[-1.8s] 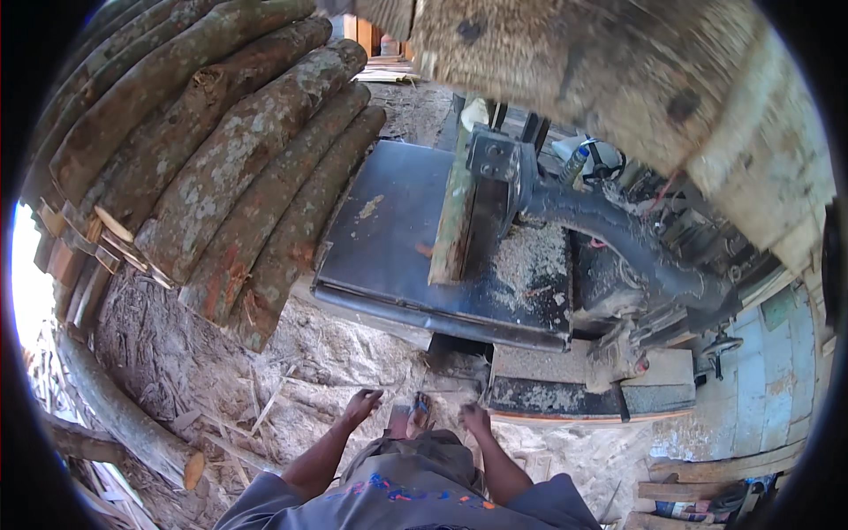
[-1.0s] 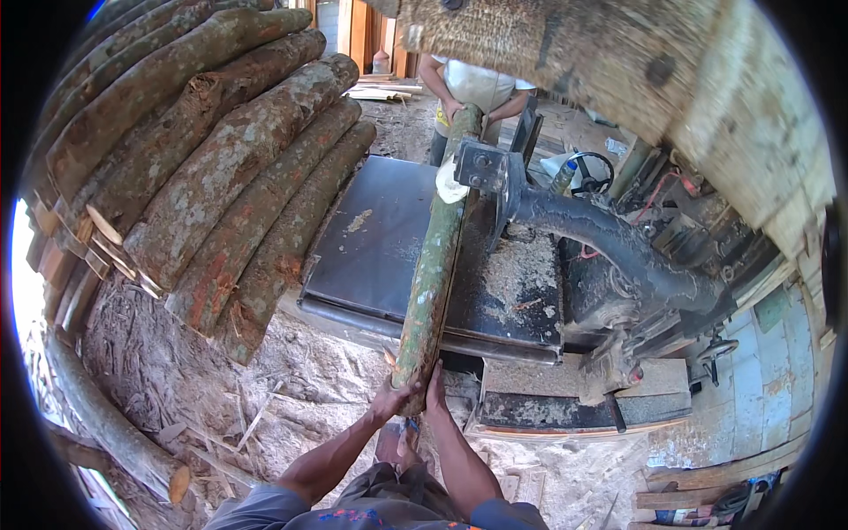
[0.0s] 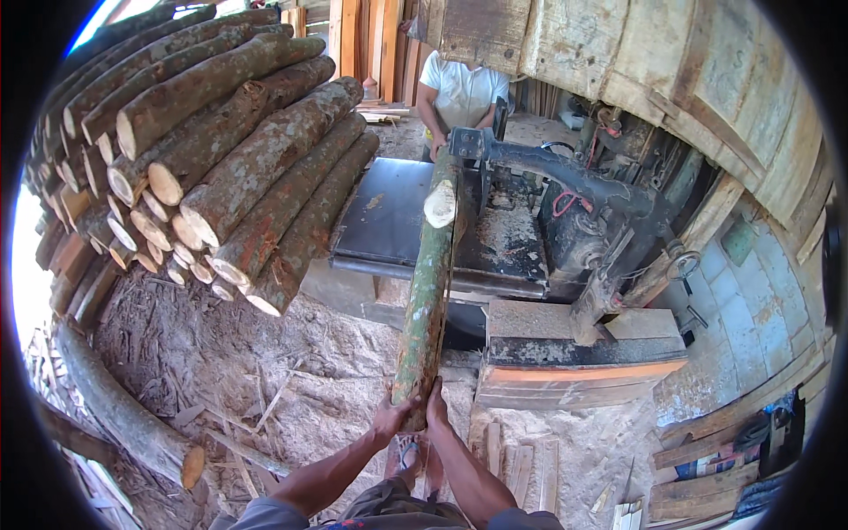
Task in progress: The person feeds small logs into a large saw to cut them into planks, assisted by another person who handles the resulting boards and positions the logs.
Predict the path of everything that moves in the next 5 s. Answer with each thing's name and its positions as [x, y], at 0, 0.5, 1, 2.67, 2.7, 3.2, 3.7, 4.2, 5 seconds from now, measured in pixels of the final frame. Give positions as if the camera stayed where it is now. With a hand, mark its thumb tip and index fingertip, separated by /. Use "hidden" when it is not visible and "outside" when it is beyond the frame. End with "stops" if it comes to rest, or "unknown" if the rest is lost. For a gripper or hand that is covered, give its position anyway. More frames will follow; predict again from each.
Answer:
mossy log: [432, 272] [417, 331] [408, 389] [462, 161] [462, 161] [462, 161] [462, 161] [437, 225] [430, 260]
left hand: [418, 401]/[408, 391] [398, 482]/[388, 463] outside/[403, 527] [413, 469]/[405, 464] [406, 461]/[398, 457] [360, 467]/[354, 467] [401, 343]/[395, 347] [427, 275]/[407, 269] [409, 386]/[389, 365]
right hand: [444, 379]/[420, 394] [424, 460]/[411, 463] [478, 529]/outside outside outside [495, 431]/[495, 429] [477, 369]/[477, 375] [439, 270]/[459, 269] [413, 377]/[433, 367]

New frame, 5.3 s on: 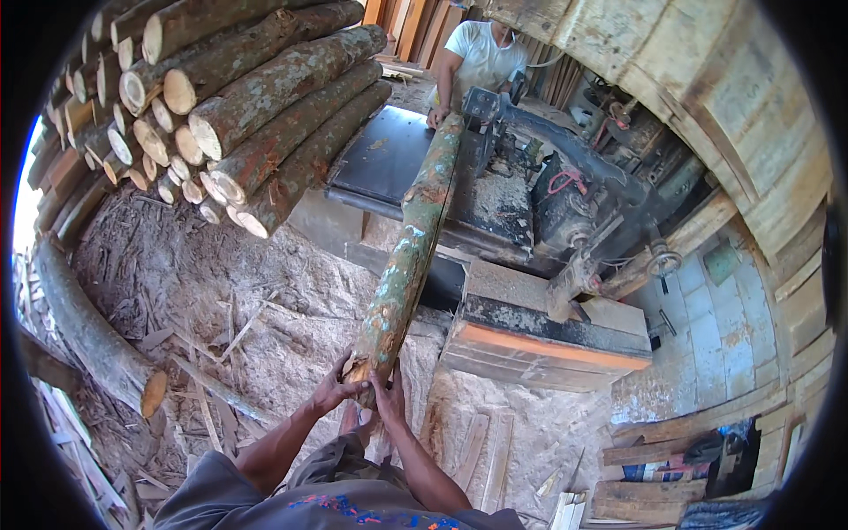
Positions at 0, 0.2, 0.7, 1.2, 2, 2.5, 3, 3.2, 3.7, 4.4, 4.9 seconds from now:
mossy log: [416, 238] [404, 276] [388, 346] [426, 189] [464, 148] [484, 128] [484, 128] [484, 128] [468, 163] [453, 230] [434, 297]
thin bark slab: hidden hidden [432, 323] [454, 315] outside hidden hidden hidden hidden hidden hidden
left hand: [367, 386]/[351, 353] [355, 426]/[339, 390] [361, 510]/[363, 482] [391, 308]/[388, 308] [385, 464]/[389, 457] [358, 393]/[349, 386] [358, 395]/[347, 397] [392, 306]/[378, 307] [447, 229]/[431, 228] [419, 346]/[398, 322] [394, 437]/[377, 405]
right hand: [373, 376]/[399, 361] [361, 411]/[388, 394] [408, 444]/[405, 447] [445, 484]/[464, 487] unknown

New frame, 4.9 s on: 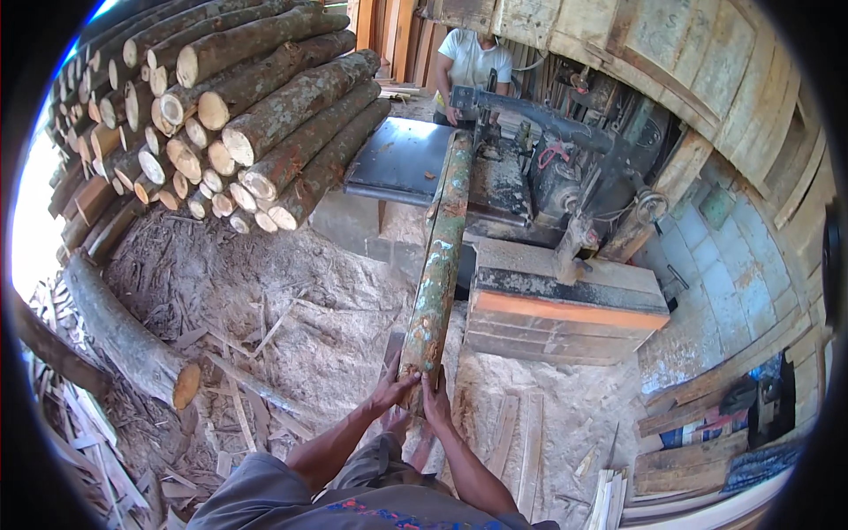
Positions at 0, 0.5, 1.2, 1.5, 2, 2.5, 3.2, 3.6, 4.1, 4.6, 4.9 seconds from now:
mossy log: [443, 252] [395, 286] [449, 124] [449, 124] [449, 124] [449, 124] [449, 124] [449, 124] [449, 124] [444, 160] [439, 177]
knotted bark slab: [427, 245] [370, 284] [348, 309] [355, 312] [380, 408] hidden hidden hidden hidden hidden hidden
left hand: [416, 377]/[400, 354] [345, 463]/[332, 436] [342, 369]/[340, 366] [331, 356]/[327, 361] [290, 316]/[295, 323] outside [355, 331]/[349, 330] [377, 346]/[372, 354] [416, 226]/[403, 230] [432, 213]/[417, 211] [424, 240]/[409, 234]
right hand: [425, 375]/[443, 365] [343, 459]/[373, 424] [425, 282]/[421, 293] [358, 309]/[371, 315] [387, 412]/[384, 416] outside [477, 369]/[477, 370] [469, 356]/[472, 361] [464, 225]/[463, 231] [442, 206]/[448, 213] [435, 237]/[438, 239]

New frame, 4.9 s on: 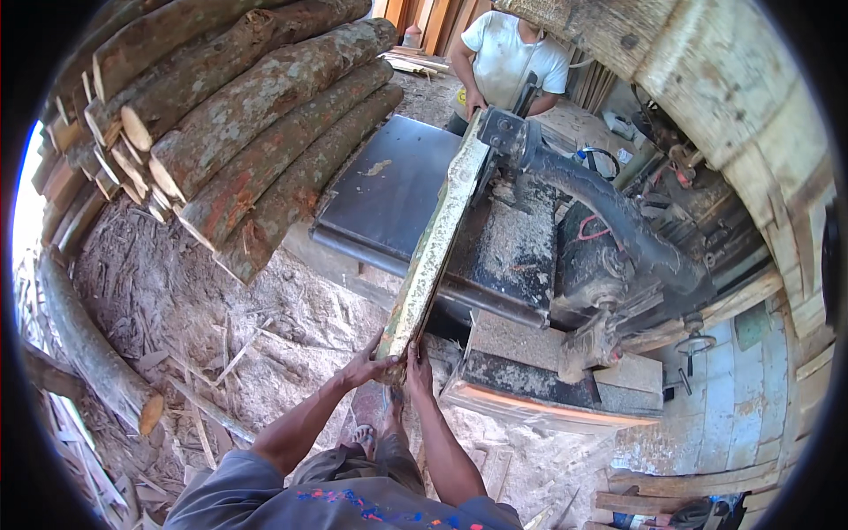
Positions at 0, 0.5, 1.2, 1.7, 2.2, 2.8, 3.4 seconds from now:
mossy log: [439, 236] [410, 317] [362, 455] [415, 302] hidden hidden [494, 173]
pale sawn plank: hidden hidden [392, 424] [430, 402] outside hidden hidden
left hand: [396, 359]/[380, 328] [357, 458]/[346, 420] outside/[326, 519] [362, 402]/[366, 390] outside [365, 452]/[364, 437] [358, 406]/[350, 401]
right hand: [413, 345]/[420, 335] [375, 439]/[389, 424] outside/[357, 522] outside unknown

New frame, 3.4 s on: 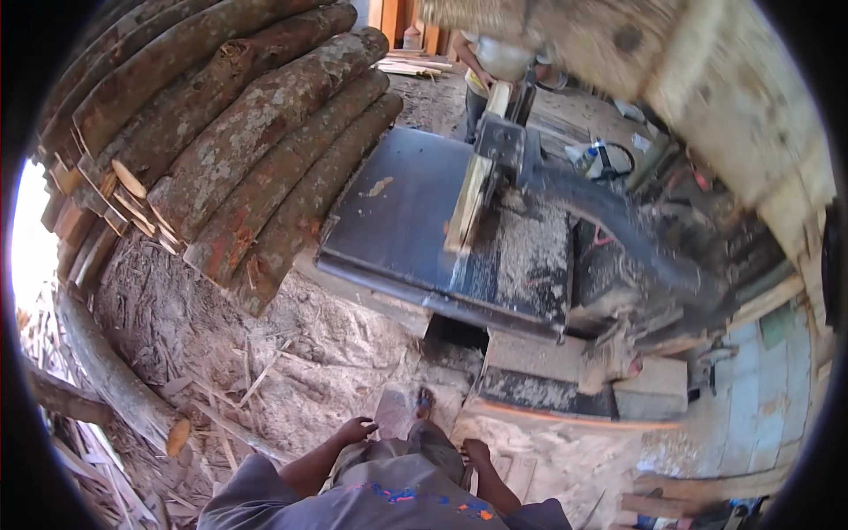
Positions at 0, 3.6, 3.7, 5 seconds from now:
mossy log: [476, 183] [476, 183] [476, 183] [430, 295]
left hand: [375, 426]/[368, 420] [334, 451]/[331, 443] [338, 450]/[335, 444] [413, 395]/[404, 377]
right hand: [463, 441]/[460, 445] [430, 507]/[428, 502] [434, 502]/[432, 498] [422, 392]/[424, 382]

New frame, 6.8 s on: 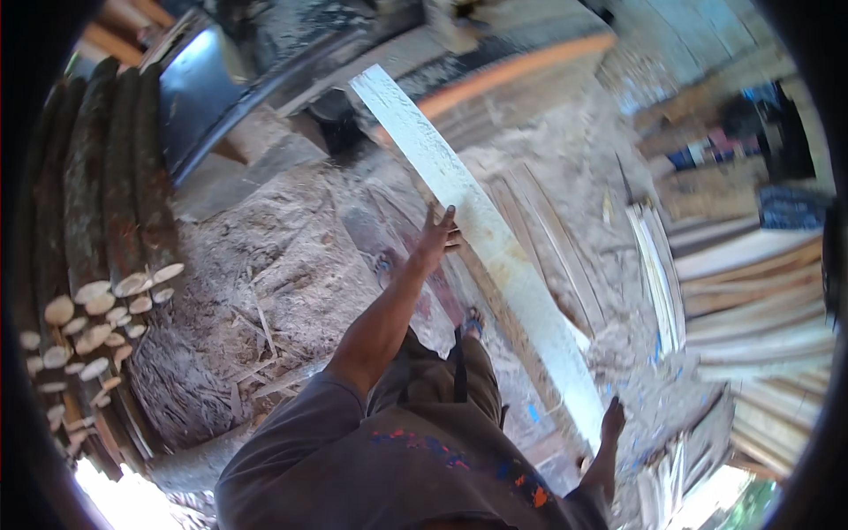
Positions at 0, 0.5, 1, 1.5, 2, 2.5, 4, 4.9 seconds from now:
mossy log: hidden hidden [138, 34] [138, 34] [126, 63] [100, 140] [512, 429] hidden
pale sawn plank: [488, 241] [544, 208] [544, 208] [544, 208] [544, 208] [544, 208] [544, 208] hidden
left hand: [448, 212]/[431, 209] [350, 331]/[344, 330] [336, 287]/[338, 290] [253, 139]/[259, 146] [254, 115]/[262, 120] [290, 196]/[297, 192] [564, 498]/[564, 489] [218, 267]/[227, 254]
right hand: [613, 399]/[611, 399] [485, 314]/[489, 316] [417, 201]/[421, 202] [265, 87]/[280, 81] [264, 133]/[280, 131] [301, 219]/[310, 201] [604, 493]/[607, 487] [346, 223]/[354, 228]

